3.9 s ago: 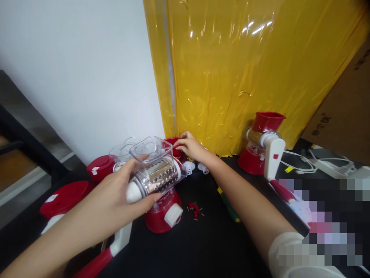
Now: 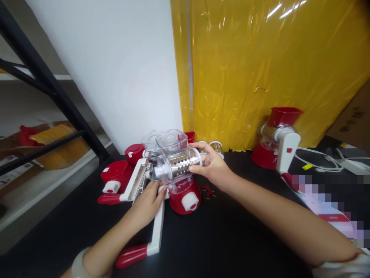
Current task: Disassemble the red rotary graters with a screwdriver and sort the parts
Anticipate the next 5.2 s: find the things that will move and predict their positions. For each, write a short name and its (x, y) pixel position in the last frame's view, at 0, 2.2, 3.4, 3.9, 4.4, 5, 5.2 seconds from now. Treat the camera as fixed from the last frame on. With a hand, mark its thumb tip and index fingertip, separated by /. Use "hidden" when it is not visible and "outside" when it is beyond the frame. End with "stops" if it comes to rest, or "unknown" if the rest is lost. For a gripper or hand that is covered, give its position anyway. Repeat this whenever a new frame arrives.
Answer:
clear plastic grater housing: (175, 158) (189, 161) stops
metal grater drum with white ends: (182, 163) (231, 151) (229, 150) stops
white crank with red grip: (132, 184) (125, 189) (132, 185) (118, 219) (127, 195) (136, 171) (135, 172)
left hand: (166, 185)/(166, 187) (123, 205)/(119, 197) (130, 196)/(124, 186) (122, 226)/(111, 211) unknown
right hand: (187, 171)/(190, 147) (228, 141)/(228, 139) (229, 156)/(229, 146) (226, 159)/(228, 145) stops

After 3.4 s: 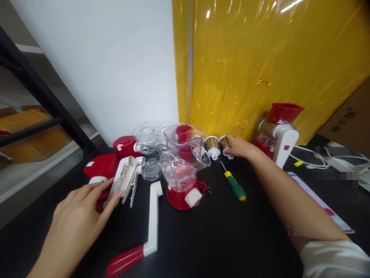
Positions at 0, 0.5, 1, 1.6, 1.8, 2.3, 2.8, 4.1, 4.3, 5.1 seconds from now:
clear plastic grater housing: (184, 156) (184, 156) (184, 156) (184, 156) (184, 156) (184, 156) (179, 162) (178, 160) (172, 161) (172, 157)
red grater base with white knob: (183, 193) (183, 193) (183, 193) (183, 193) (183, 193) (183, 193) (183, 193) (184, 193) (182, 190) (175, 189)
white crank with red grip: (119, 184) (103, 221) (114, 194) (124, 167) (124, 168) (117, 170) stops
left hand: (117, 195)/(110, 183) (107, 227)/(95, 211) unknown
right hand: (224, 152)/(224, 141) (222, 154)/(224, 141) (221, 152)/(225, 141) (221, 151)/(224, 141) (221, 152)/(225, 141) (223, 137)/(229, 129) (161, 148)/(171, 123) (170, 148)/(172, 133) (163, 152)/(161, 132) (164, 150)/(154, 130)

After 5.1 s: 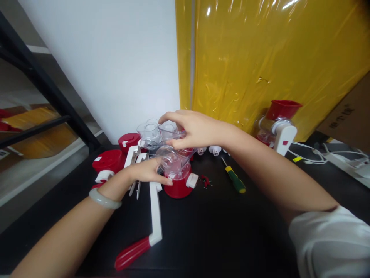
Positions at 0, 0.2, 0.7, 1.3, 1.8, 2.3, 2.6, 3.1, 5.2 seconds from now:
clear plastic grater housing: (175, 153) (175, 153) (175, 152) (179, 152) (197, 149) (220, 143) (242, 147) (250, 144) (238, 160)
left hand: (172, 183)/(180, 167) (172, 183)/(180, 165) (172, 185)/(182, 166) (172, 182)/(181, 159) (173, 183)/(175, 153) (194, 177)/(197, 166) (194, 181)/(194, 162) (202, 174)/(200, 156) (162, 171)/(170, 154)
right hand: (170, 144)/(160, 126) (171, 146)/(159, 128) (173, 153)/(157, 127) (167, 147)/(155, 129) (202, 139)/(195, 122) (244, 141)/(247, 136) (263, 153)/(262, 155) (269, 154)/(263, 156) (240, 164)/(258, 141)

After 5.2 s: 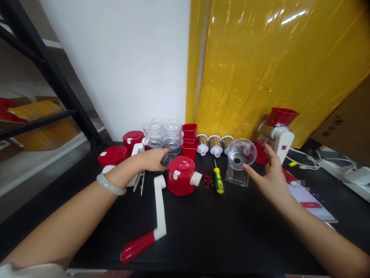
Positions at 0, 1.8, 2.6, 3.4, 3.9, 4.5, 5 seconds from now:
clear plastic grater housing: (240, 161) (262, 166) (257, 158) stops
red grater base with white knob: (182, 176) (182, 176) (182, 176) (182, 176) (184, 177) (114, 122) (115, 124)
metal grater drum with white ends: (228, 144) (228, 144) (239, 149) (228, 143) stops
left hand: (166, 168)/(174, 152) (157, 161)/(166, 144) (238, 148)/(245, 151) (229, 145)/(231, 140) (188, 189)/(198, 158) (120, 133)/(111, 100) (107, 125)/(120, 112)
right hand: (241, 165)/(259, 143) (261, 185)/(275, 167) (281, 187)/(290, 161) (258, 171)/(268, 147) (230, 178)/(228, 159) (201, 172)/(201, 173) (198, 178)/(200, 178)

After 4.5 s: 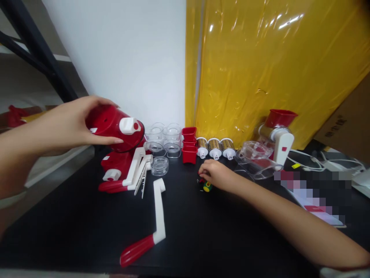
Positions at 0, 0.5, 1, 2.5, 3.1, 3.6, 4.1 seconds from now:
red grater base with white knob: (116, 128) (117, 129) (126, 136) stops
left hand: (120, 138)/(112, 107) (110, 131)/(122, 119) (117, 132)/(136, 127) (104, 126)/(131, 117) (104, 126)/(129, 113) (103, 123)/(126, 113) unknown
right hand: (201, 175)/(200, 177) (198, 181)/(200, 181) (198, 177)/(198, 177) (244, 141)/(248, 143) (244, 143)/(244, 146) (244, 144)/(241, 146) (238, 155)/(243, 140)

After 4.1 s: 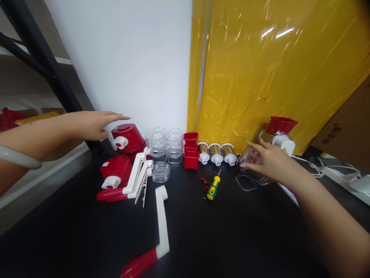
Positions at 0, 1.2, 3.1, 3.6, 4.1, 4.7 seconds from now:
clear plastic grater housing: (256, 169) (257, 168) (259, 153) (223, 154) (212, 156) (206, 162)
right hand: (242, 162)/(246, 147) (252, 159)/(246, 143) (257, 146)/(254, 131) (239, 152)/(225, 153) (234, 147)/(229, 142) (229, 168)/(228, 167)

